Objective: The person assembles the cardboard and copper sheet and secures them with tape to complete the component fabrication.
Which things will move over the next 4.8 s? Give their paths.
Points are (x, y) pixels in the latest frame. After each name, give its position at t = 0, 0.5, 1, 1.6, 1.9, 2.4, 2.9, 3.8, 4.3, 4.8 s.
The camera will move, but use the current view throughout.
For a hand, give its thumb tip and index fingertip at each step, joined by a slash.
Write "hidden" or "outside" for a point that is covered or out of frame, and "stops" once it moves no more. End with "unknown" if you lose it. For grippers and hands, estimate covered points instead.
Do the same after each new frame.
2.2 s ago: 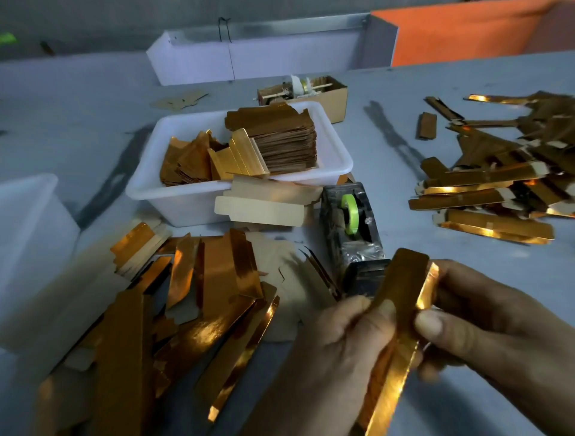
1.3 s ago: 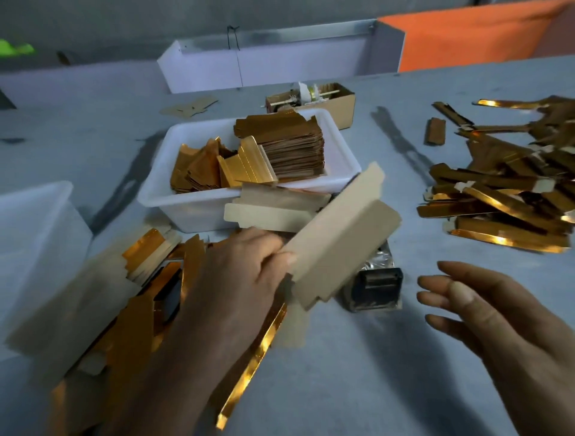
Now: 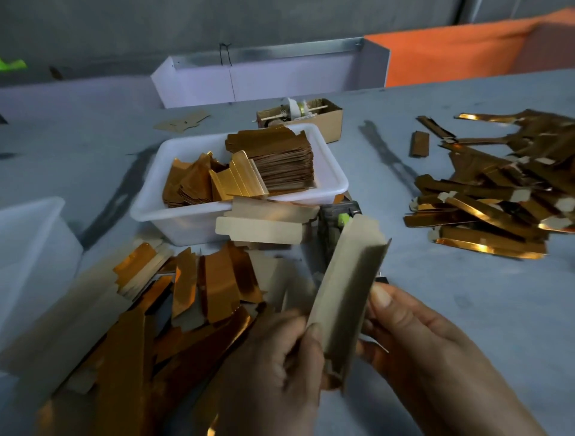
copper foil cardboard blank: (349, 297) (363, 320) (359, 327) (357, 334) (317, 327) (349, 301) (353, 291) (373, 300) (370, 309) (372, 311)
left hand: (317, 316)/(336, 318) (361, 305)/(370, 294) (361, 317)/(359, 305) (348, 318)/(349, 325) (309, 303)/(318, 318) (335, 281)/(345, 288) (342, 276)/(350, 281) (364, 275)/(366, 277) (367, 296)/(379, 298) (373, 292)/(380, 306)
right hand: (371, 298)/(336, 287) (360, 318)/(338, 307) (367, 332)/(355, 312) (356, 330)/(341, 320) (406, 258)/(397, 255) (358, 255)/(354, 270) (365, 286)/(365, 300) (430, 318)/(391, 291) (384, 309)/(359, 263) (364, 301)/(382, 277)

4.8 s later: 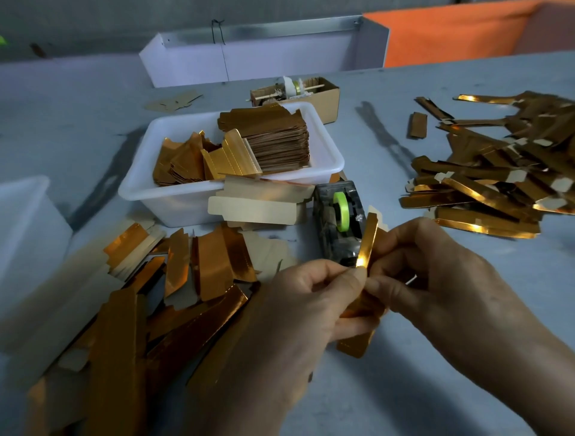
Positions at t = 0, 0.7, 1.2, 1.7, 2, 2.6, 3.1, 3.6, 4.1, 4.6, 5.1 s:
copper foil cardboard blank: (367, 283) (363, 252) (365, 265) (408, 154) stops
copper foil cardboard blank: hidden hidden hidden (301, 310) (297, 309) (320, 284) (338, 299) (346, 297) (341, 321) (285, 279) (341, 263)
left hand: (368, 268)/(375, 282) (348, 262)/(362, 272) (343, 250)/(346, 224) (305, 298)/(279, 272) (284, 274)/(278, 281) (292, 269)/(299, 282) (318, 289)/(312, 281) (340, 299)/(342, 289) (339, 316)/(323, 305) (280, 283)/(290, 287) (335, 264)/(339, 263)
right hand: (359, 278)/(378, 253) (357, 294)/(407, 270) (372, 274)/(346, 260) (459, 254)/(445, 239) (346, 348)/(335, 344) (333, 311)/(312, 295) (331, 302)/(340, 310) (349, 302)/(345, 309) (338, 312)/(322, 290) (384, 231)/(378, 234) (349, 235)/(350, 250)

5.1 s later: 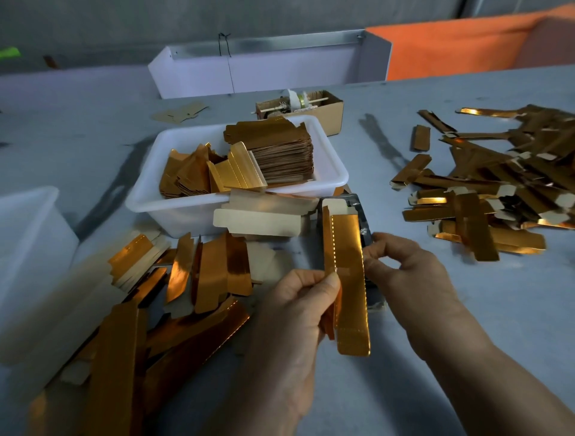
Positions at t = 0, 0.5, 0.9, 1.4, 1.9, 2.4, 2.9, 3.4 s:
copper foil cardboard blank: (346, 279) (352, 275) (361, 279) (358, 292) (364, 293) (364, 286) (323, 244) (355, 287)
left hand: (340, 280)/(344, 278) (347, 274)/(351, 280) (353, 272)/(354, 275) (355, 283)/(355, 288) (357, 295)/(372, 292) (353, 277)/(365, 298) (305, 248)/(320, 269) (330, 277)/(340, 302)
right hand: (354, 249)/(355, 265) (360, 282)/(363, 298) (376, 294)/(373, 294) (392, 303)/(361, 293) (361, 288)/(371, 247) (352, 289)/(376, 269) (398, 283)/(413, 276) (359, 297)/(327, 289)

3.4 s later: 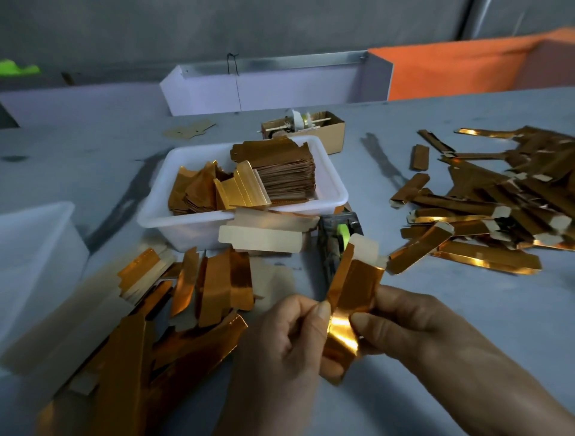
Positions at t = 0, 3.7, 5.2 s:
copper foil cardboard blank: (267, 231) (304, 305) (338, 347)
left hand: (327, 296)/(336, 320) (269, 303)/(278, 303) (327, 330)/(324, 328)
right hand: (353, 316)/(323, 307) (311, 288)/(300, 287) (337, 338)/(318, 317)

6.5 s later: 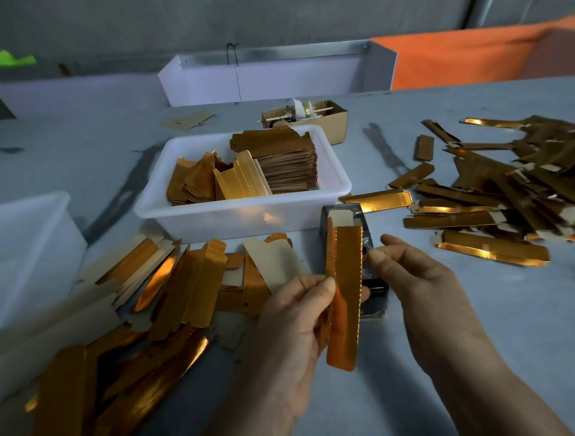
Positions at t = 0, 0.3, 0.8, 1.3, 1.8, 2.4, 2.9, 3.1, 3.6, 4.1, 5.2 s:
copper foil cardboard blank: (344, 289) (343, 282) (362, 295) (352, 305) (358, 312) (361, 317) (378, 298) (364, 293) (367, 305) (460, 181) (460, 181)
copper foil cardboard blank: (275, 264) (275, 264) (275, 264) (275, 264) (275, 264) (275, 264) (275, 264) (275, 264) (275, 264) (288, 267) (341, 317)
left hand: (334, 281)/(341, 281) (340, 270)/(344, 277) (350, 274)/(350, 279) (343, 281)/(346, 291) (354, 299)/(361, 297) (358, 303)/(368, 313) (371, 319)/(371, 332) (353, 304)/(357, 317) (311, 297)/(315, 279) (276, 260)/(255, 240) (303, 297)/(326, 301)
right hand: (369, 252)/(361, 266) (361, 292)/(365, 305) (356, 299)/(360, 309) (407, 318)/(385, 308) (370, 317)/(344, 278) (351, 309)/(372, 274) (369, 326)/(406, 297) (390, 327)/(395, 291) (371, 330)/(343, 316) (404, 267)/(396, 243) (343, 314)/(343, 293)

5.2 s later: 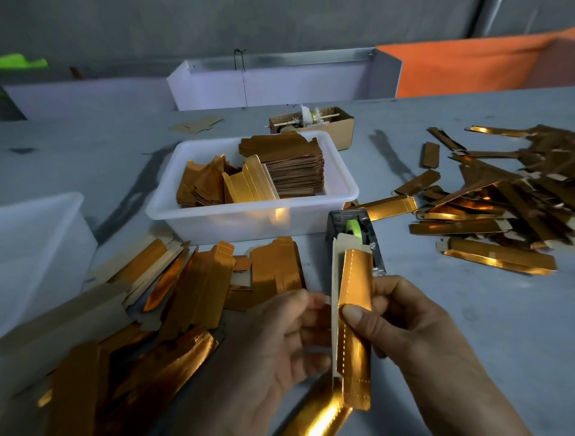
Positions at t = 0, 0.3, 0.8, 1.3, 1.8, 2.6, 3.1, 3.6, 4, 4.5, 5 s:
copper foil cardboard blank: (352, 319) (356, 324) (349, 338) (329, 323) (361, 310) (370, 307) (368, 306) (374, 320) (374, 327) (379, 311) (348, 296)
left hand: (314, 299)/(334, 304) (344, 325)/(353, 322) (344, 323)/(340, 317) (315, 305)/(313, 307) (351, 293)/(354, 302) (362, 291)/(366, 296) (361, 285)/(363, 288) (367, 307)/(376, 305) (367, 318)/(377, 312) (364, 291)/(377, 301) (331, 277)/(338, 286)
right hand: (353, 317)/(352, 296) (351, 325)/(344, 309) (349, 331)/(332, 319) (396, 263)/(389, 270) (368, 269)/(358, 276) (370, 298)/(367, 310) (413, 284)/(407, 296) (400, 337)/(359, 324) (391, 333)/(381, 254) (358, 307)/(388, 230) (390, 288)/(385, 274)

